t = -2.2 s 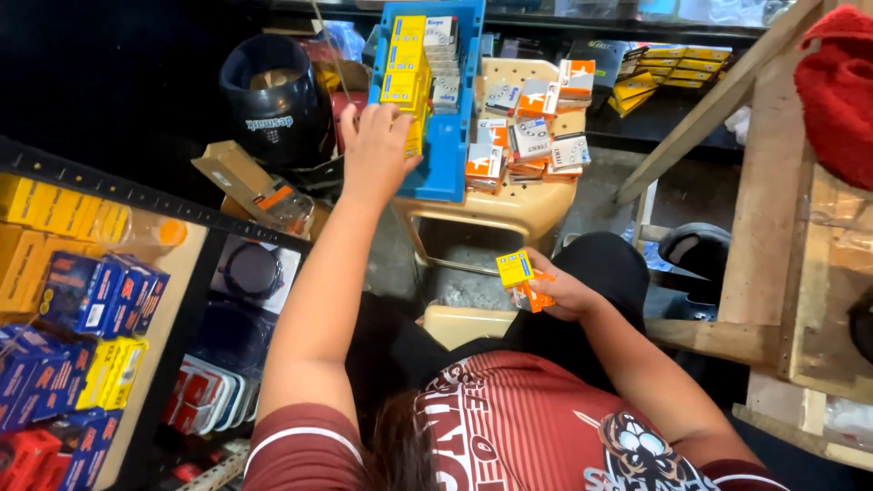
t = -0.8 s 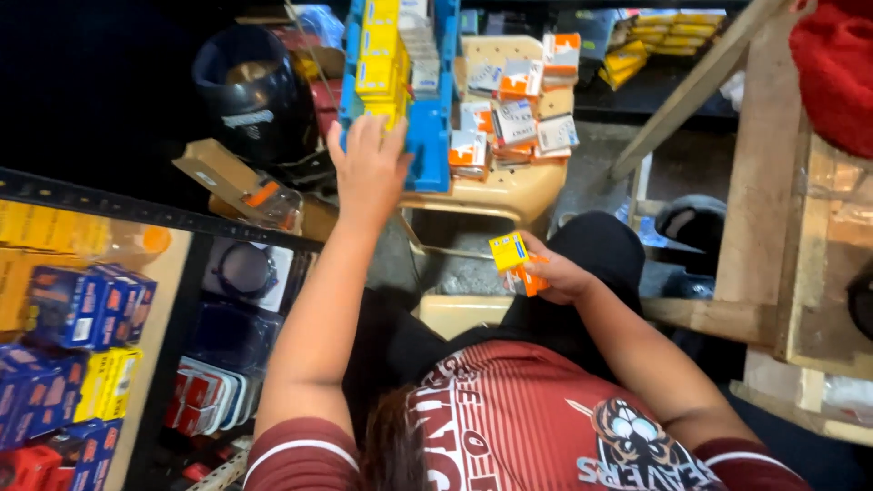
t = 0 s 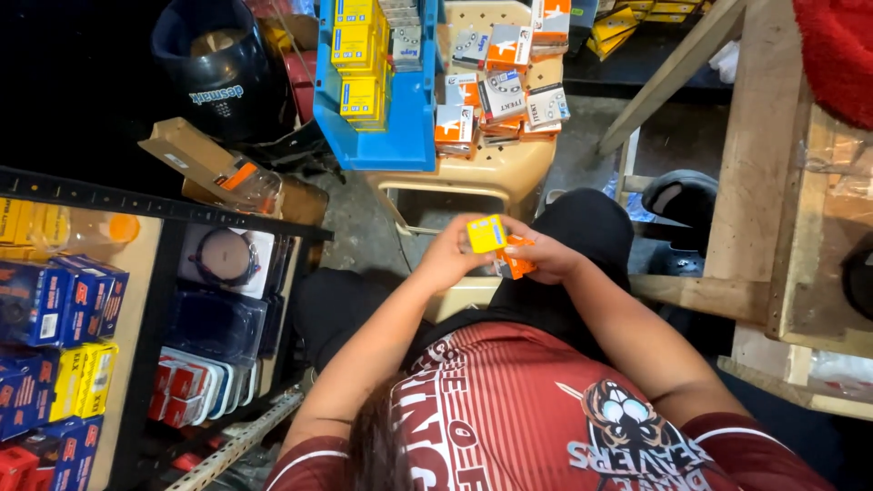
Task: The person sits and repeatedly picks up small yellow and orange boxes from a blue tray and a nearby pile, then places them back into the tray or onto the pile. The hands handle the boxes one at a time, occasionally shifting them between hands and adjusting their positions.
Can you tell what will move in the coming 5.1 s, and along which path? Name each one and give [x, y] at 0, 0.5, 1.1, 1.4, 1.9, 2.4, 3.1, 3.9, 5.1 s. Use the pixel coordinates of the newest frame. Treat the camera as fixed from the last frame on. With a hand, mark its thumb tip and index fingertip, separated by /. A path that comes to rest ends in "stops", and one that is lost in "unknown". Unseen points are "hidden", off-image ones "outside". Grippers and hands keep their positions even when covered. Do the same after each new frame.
small yellow box: [486, 233] [467, 235] [491, 242] [501, 239] [496, 255] [364, 92] [357, 95] [349, 97] [349, 97]
bunch of orange and white boxes: [514, 259] [513, 255] [515, 266] [521, 264] [523, 271] [515, 266] [515, 266] [522, 224] [493, 273]
left hand: [497, 262]/[486, 216] [461, 232]/[468, 227] [494, 260]/[485, 238] [503, 276]/[501, 222] [492, 268]/[494, 244] [375, 92]/[351, 94] [376, 116]/[357, 95] [485, 223]/[489, 201] [492, 300]/[495, 246]
right hand: [510, 248]/[496, 215] [510, 247]/[494, 222] [504, 255]/[494, 239] [511, 250]/[501, 240] [512, 254]/[499, 251] [512, 249]/[496, 246] [513, 247]/[497, 244] [541, 198]/[512, 185] [497, 253]/[475, 257]

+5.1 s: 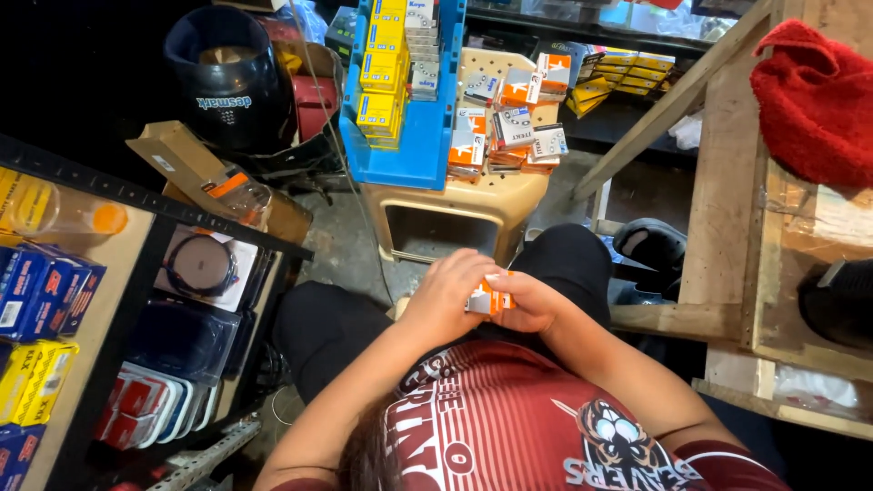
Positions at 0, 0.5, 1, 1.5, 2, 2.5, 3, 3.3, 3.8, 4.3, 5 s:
bunch of orange and white boxes: [490, 296] [448, 308] [388, 295] [401, 297] [407, 302] [401, 300] stops
white box with blue lettering: [480, 86] [480, 86] [480, 86] [493, 60] [509, 28] outside [519, 103] [558, 131] [541, 140] [501, 168] [415, 90]
left hand: [488, 321]/[497, 269] [466, 336]/[452, 290] [395, 289]/[389, 285] [408, 295]/[411, 289] [411, 299]/[418, 296] [408, 299]/[414, 296] stops
right hand: [493, 278]/[472, 281] [471, 289]/[440, 310] [489, 242]/[482, 244] [490, 94]/[517, 68] [497, 88]/[509, 63] outside [553, 74]/[497, 101] [572, 74]/[533, 132] [545, 98]/[506, 117] [474, 186]/[499, 162] [434, 96]/[421, 77]

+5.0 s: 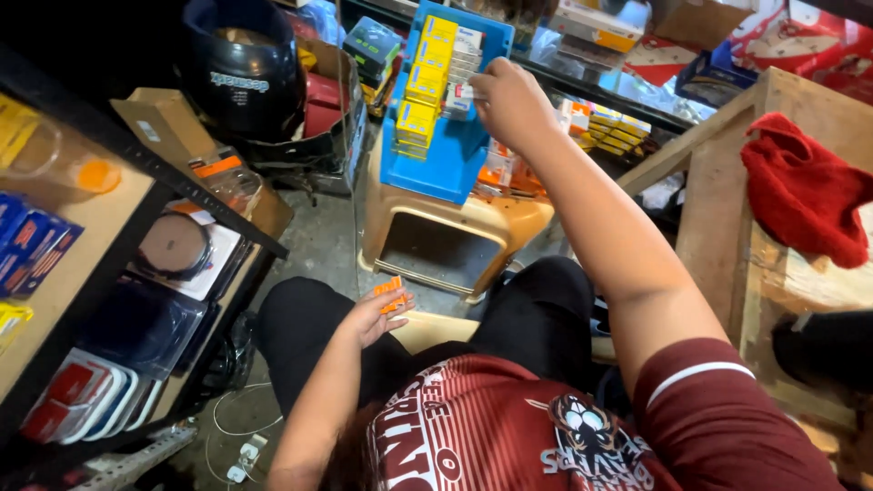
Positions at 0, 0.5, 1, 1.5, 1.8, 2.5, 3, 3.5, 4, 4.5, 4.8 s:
bunch of orange and white boxes: [391, 295] [396, 295] [396, 295] [395, 295] [389, 295] [387, 294] [387, 294] [409, 313] stops
small white bearing box: [573, 168] [573, 168] [573, 168] [573, 168] [573, 168] [585, 172] [619, 194] [458, 304] hidden hidden hidden
left hand: [398, 292]/[402, 290] [403, 293]/[403, 290] [403, 292]/[406, 290] [399, 293]/[406, 290] [398, 289]/[397, 288] [398, 287]/[395, 287] [397, 288]/[396, 288] [408, 314]/[424, 300] [423, 314]/[422, 308] [425, 309]/[421, 306] [427, 308]/[422, 306]
right hand: [480, 101]/[471, 81] [464, 91]/[465, 90] [460, 91]/[461, 91] [584, 89]/[583, 82] [602, 177]/[591, 145] [550, 192]/[571, 162] [596, 201]/[611, 200] [450, 327]/[443, 289] [553, 205]/[577, 180] [534, 188]/[568, 128] [530, 181]/[552, 137]

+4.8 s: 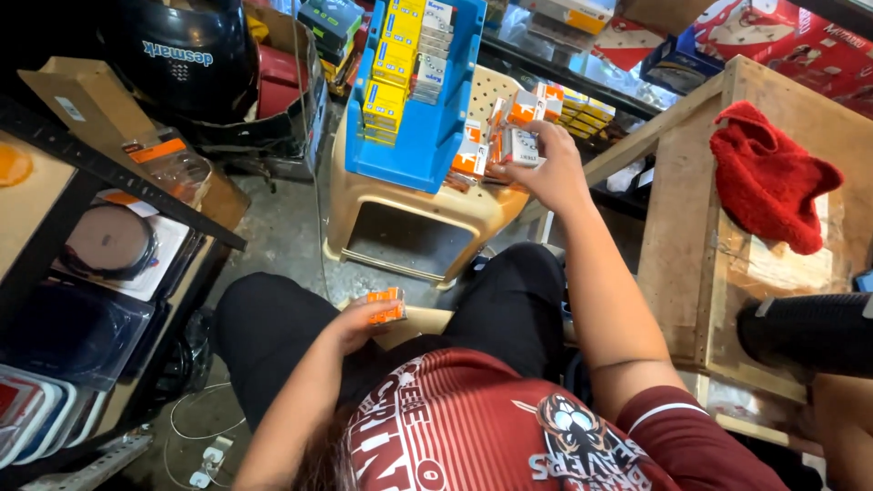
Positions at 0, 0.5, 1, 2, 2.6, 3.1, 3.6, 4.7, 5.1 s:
white bearing box with red edge: [521, 146] [591, 102] [541, 143] [523, 144] hidden hidden hidden hidden hidden
orange and grey star box: [550, 97] [550, 97] [550, 97] [540, 99] [539, 145] [531, 144] stops
small white printed box: hidden hidden hidden hidden [534, 105] [534, 105] [610, 101] [620, 182] [512, 97]
left hand: [398, 302]/[393, 300] [390, 307]/[395, 306] [392, 305]/[390, 301] [381, 305]/[389, 304] stops
right hand: [501, 172]/[522, 126] [567, 115]/[603, 97] [529, 152]/[539, 135] [526, 125]/[554, 76] [535, 162]/[545, 136] [529, 125]/[559, 82] [587, 113]/[629, 92] [593, 204]/[626, 172] [510, 112]/[517, 84]

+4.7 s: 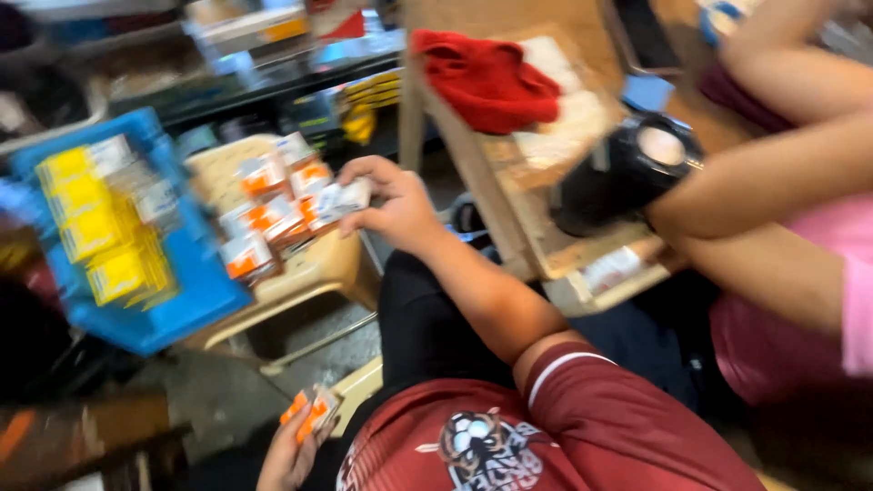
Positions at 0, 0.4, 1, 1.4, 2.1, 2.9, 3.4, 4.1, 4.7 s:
small white printed box: [349, 199] [164, 224] [126, 200] [125, 198] [127, 208] [127, 208] [127, 208] [127, 208] hidden
small white and grey box: [293, 149] [293, 149] [293, 149] [293, 149] [293, 149] [292, 142] [159, 103] [125, 188] [121, 201]
right hand: [346, 233]/[347, 186] [180, 234]/[156, 210] [147, 205]/[150, 196] [140, 204]/[152, 198] [297, 152]/[284, 127] [290, 160]/[290, 135] [178, 143]/[156, 84] [146, 225]/[126, 199] [139, 220]/[124, 185]

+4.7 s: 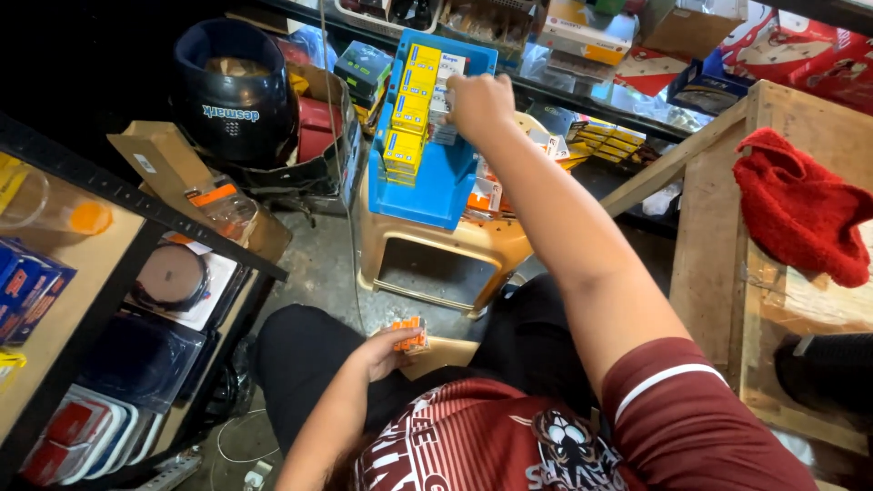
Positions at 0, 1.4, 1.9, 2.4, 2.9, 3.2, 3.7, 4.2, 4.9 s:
white bearing box with red edge: hidden [537, 174] [542, 173] [569, 175] [605, 144] [574, 238] [439, 367] hidden hidden
left hand: [415, 332]/[419, 332] [417, 330]/[413, 327] [418, 328]/[414, 326] [420, 332]/[418, 329] [421, 333]/[417, 327] [424, 333]/[420, 326] [414, 327]/[410, 322] [411, 324]/[406, 318] [415, 321]/[409, 313]
right hand: [444, 119]/[457, 90] [556, 137]/[567, 136] [539, 177]/[548, 166] [580, 168]/[588, 168] [612, 146]/[621, 141] [581, 250]/[587, 212] [446, 369]/[434, 363] [423, 380]/[420, 349] [414, 375]/[425, 361]

